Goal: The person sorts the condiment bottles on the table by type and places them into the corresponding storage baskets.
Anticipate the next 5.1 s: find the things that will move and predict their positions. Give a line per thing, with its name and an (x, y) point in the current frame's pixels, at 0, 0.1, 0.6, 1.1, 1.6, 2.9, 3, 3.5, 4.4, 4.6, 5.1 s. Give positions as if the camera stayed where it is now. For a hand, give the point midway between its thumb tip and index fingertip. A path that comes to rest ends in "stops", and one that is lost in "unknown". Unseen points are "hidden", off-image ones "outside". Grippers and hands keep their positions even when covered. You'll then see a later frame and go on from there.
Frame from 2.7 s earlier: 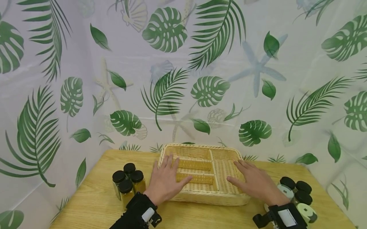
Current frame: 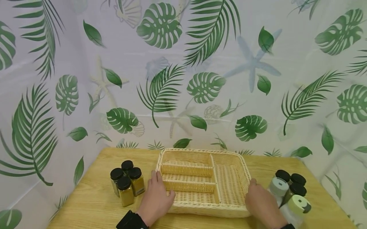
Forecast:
wicker divided basket: (204, 182) (204, 183) (205, 189) (203, 194) (204, 198) (207, 198) stops
black-lidded brown spice jar: (280, 177) (280, 177) (280, 177) (280, 177) (280, 177) hidden hidden hidden (268, 181) (267, 179) (259, 165)
left hand: (173, 174) (173, 175) (172, 182) (170, 188) (169, 192) (166, 187) stops
right hand: (252, 180) (252, 181) (253, 189) (255, 196) (256, 201) (274, 168) (276, 166) (275, 166) (273, 170) (271, 168) (260, 155)

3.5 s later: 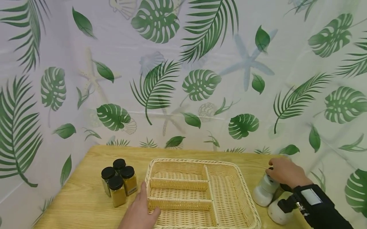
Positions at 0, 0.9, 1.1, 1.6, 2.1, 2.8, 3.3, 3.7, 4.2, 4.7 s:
black-lidded brown spice jar: hidden (260, 178) (259, 177) (253, 163) (221, 156) (177, 164) (164, 168) stops
right hand: (267, 163) (265, 168) (262, 165) (253, 153) (224, 148) (181, 155) (169, 160) (167, 161) (165, 157) (168, 156)

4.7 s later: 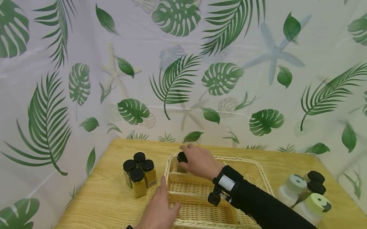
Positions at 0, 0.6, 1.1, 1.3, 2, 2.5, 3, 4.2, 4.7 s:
black-lidded brown spice jar: (313, 178) (313, 178) (313, 178) (313, 178) (313, 178) (313, 178) (313, 178) (307, 172) (300, 161)
right hand: (186, 152) (211, 150) (242, 151) (254, 151) (287, 154) (300, 161) (307, 166) (305, 165) (297, 151)

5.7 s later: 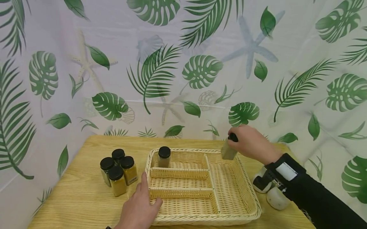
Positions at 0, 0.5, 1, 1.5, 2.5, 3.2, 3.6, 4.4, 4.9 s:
black-lidded brown spice jar: (230, 147) (207, 149) (191, 155) (183, 158) stops
right hand: (230, 137) (209, 138) (193, 146) (186, 152) (185, 148) (208, 145) (228, 144) (266, 153) (279, 159)

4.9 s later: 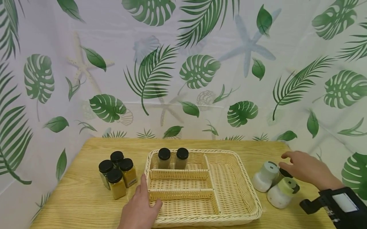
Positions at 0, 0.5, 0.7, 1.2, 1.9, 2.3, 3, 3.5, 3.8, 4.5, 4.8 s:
black-lidded brown spice jar: (281, 175) (281, 175) (281, 175) (280, 174) (287, 167) (288, 155) (266, 144) (238, 145) (224, 146) (204, 151) (199, 156)
right hand: (278, 157) (279, 164) (277, 165) (279, 165) (285, 155) (285, 144) (264, 134) (238, 135) (224, 136) (205, 142) (201, 146)

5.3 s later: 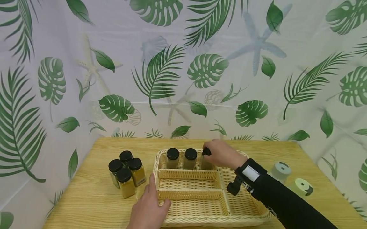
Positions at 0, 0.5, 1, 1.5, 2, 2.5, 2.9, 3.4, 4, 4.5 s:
white shaker with pale blue lid: (279, 172) (279, 172) (279, 172) (279, 172) (279, 172) (278, 180) (277, 179) (278, 176) (272, 167) (264, 160)
right hand: (208, 151) (208, 150) (231, 148) (256, 151) (269, 157) (273, 164) (273, 164) (273, 161) (267, 151) (258, 144)

